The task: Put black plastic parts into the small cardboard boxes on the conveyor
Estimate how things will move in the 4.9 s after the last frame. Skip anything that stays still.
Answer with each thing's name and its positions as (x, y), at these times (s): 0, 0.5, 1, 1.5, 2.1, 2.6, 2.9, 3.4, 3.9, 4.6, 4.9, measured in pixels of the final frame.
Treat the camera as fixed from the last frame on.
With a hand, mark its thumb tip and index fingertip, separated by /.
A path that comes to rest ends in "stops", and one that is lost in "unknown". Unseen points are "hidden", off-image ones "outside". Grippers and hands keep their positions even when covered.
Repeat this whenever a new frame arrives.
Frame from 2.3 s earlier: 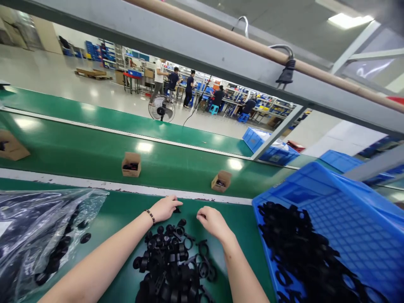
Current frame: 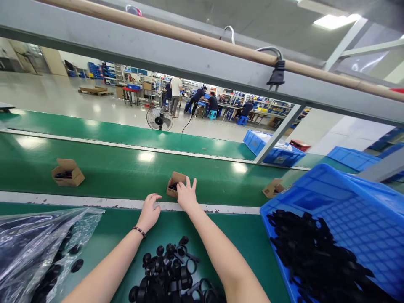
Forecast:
small black plastic cap: hidden hidden hidden (169, 244) (161, 222) (165, 226) (165, 225) (166, 223) (166, 222) (189, 183) hidden
black plastic ring clip: hidden hidden hidden hidden (204, 293) (215, 241) (217, 222) (216, 184) (205, 184) hidden hidden
left hand: (157, 206)/(162, 199) (152, 211)/(158, 206) (176, 244)/(177, 246) (167, 246)/(172, 247) (162, 223)/(163, 222) (163, 224)/(164, 227) (163, 224)/(165, 224) (164, 223)/(166, 224) (164, 222)/(166, 224) (190, 185)/(192, 185) (178, 183)/(180, 178)
right hand: (181, 194)/(177, 184) (182, 195)/(177, 186) (225, 240)/(219, 238) (224, 259)/(217, 259) outside (221, 253)/(217, 256) (222, 228)/(218, 228) (221, 188)/(218, 188) (210, 190)/(206, 182) (212, 209)/(207, 203) (212, 206)/(207, 203)

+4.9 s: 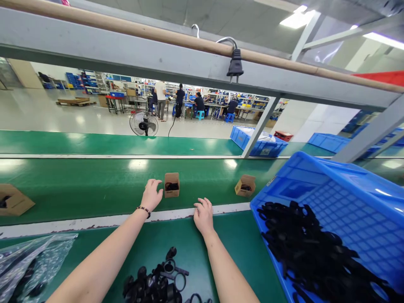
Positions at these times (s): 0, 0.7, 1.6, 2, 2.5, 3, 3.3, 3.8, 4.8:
black plastic ring clip: hidden hidden (173, 254) (188, 216) (196, 189) (183, 192) hidden hidden hidden
small black plastic cap: hidden hidden hidden (149, 239) (151, 239) (158, 218) hidden hidden hidden
black plastic ring clip: hidden hidden (183, 274) (183, 274) (183, 274) (183, 274) (183, 274) (183, 274) (184, 262)
left hand: (161, 190)/(163, 184) (159, 265)/(161, 267) (149, 265)/(149, 270) (147, 238)/(147, 242) (148, 237)/(151, 240) (156, 215)/(159, 217) (172, 188)/(176, 188) (145, 225)/(152, 221) (145, 233)/(145, 238)
right hand: (199, 209)/(194, 206) (194, 212)/(190, 212) (183, 248)/(182, 252) (190, 220)/(188, 216) (200, 192)/(198, 194) (187, 200)/(184, 198) (181, 202)/(178, 197) (174, 203)/(170, 193) (185, 274)/(187, 279)

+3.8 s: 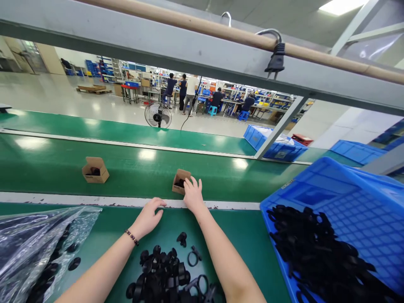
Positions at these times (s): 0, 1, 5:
black plastic ring clip: (194, 257) (195, 247) (191, 208)
left hand: (161, 210)/(168, 207) (161, 217)/(162, 221) (163, 217)/(166, 217)
right hand: (188, 194)/(184, 184) (195, 257)/(197, 262) (192, 215)/(192, 212)

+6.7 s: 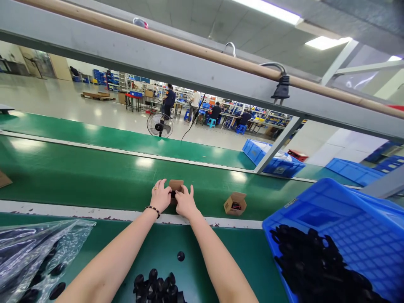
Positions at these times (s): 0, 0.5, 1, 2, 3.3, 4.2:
left hand: (170, 192)/(173, 191) (152, 203)/(160, 191) (153, 216)/(157, 213) (180, 259)/(183, 265) (150, 198)/(157, 195) (139, 280)/(143, 285)
right hand: (178, 204)/(174, 196) (167, 203)/(162, 194) (186, 232)/(179, 229) (224, 257)/(218, 259) (166, 203)/(164, 198) (216, 259)/(209, 254)

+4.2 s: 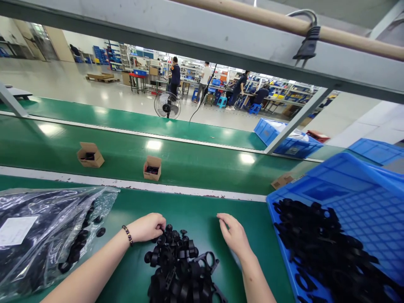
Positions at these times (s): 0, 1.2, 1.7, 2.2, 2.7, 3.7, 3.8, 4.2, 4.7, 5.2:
black plastic ring clip: hidden (198, 201) (197, 201) (197, 202) (240, 177) (217, 174) (214, 176) hidden hidden hidden
small black plastic cap: hidden (168, 217) (173, 209) (173, 207) (172, 208) (173, 208) (173, 208) (172, 207) (191, 174) hidden
left hand: (160, 230)/(163, 233) (168, 220)/(172, 220) (174, 207)/(172, 210) (174, 205)/(172, 208) (173, 205)/(172, 208) (173, 205)/(172, 208) (173, 205)/(172, 208) (172, 203)/(172, 206) (195, 174)/(196, 176) (170, 183)/(171, 184)
right hand: (222, 220)/(216, 216) (201, 208)/(198, 207) (202, 208)/(199, 206) (201, 208)/(197, 207) (245, 182)/(241, 180) (220, 176)/(216, 174) (216, 177)/(212, 173) (210, 183)/(206, 171) (213, 190)/(210, 183) (211, 189)/(206, 185)

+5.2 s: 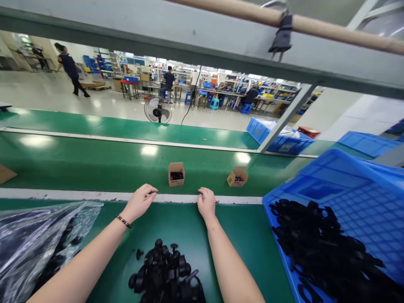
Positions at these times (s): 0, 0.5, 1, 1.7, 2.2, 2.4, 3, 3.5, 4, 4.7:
black plastic ring clip: hidden hidden hidden (207, 239) (201, 206) (190, 176) hidden hidden hidden hidden
small black plastic cap: hidden hidden hidden (134, 242) (142, 201) (146, 206) (166, 175) hidden hidden hidden
black plastic ring clip: hidden hidden hidden (204, 282) (204, 282) (204, 282) (204, 282) (204, 282) (204, 282) (201, 257)
small black plastic cap: hidden hidden hidden hidden hidden hidden hidden hidden (137, 233) (155, 217)
left hand: (156, 193)/(158, 194) (141, 253)/(145, 257) (144, 257)/(145, 259) (132, 241)/(132, 247) (142, 200)/(141, 202) (145, 204)/(144, 207) (163, 176)/(165, 177) (141, 188)/(145, 189) (137, 236)/(142, 229) (154, 216)/(152, 222)
right hand: (203, 195)/(198, 191) (201, 197)/(196, 193) (194, 210)/(188, 210) (213, 235)/(210, 233) (205, 212)/(201, 212) (194, 180)/(191, 180) (178, 184)/(175, 178) (181, 189)/(175, 185) (212, 228)/(206, 225) (202, 264)/(203, 271)

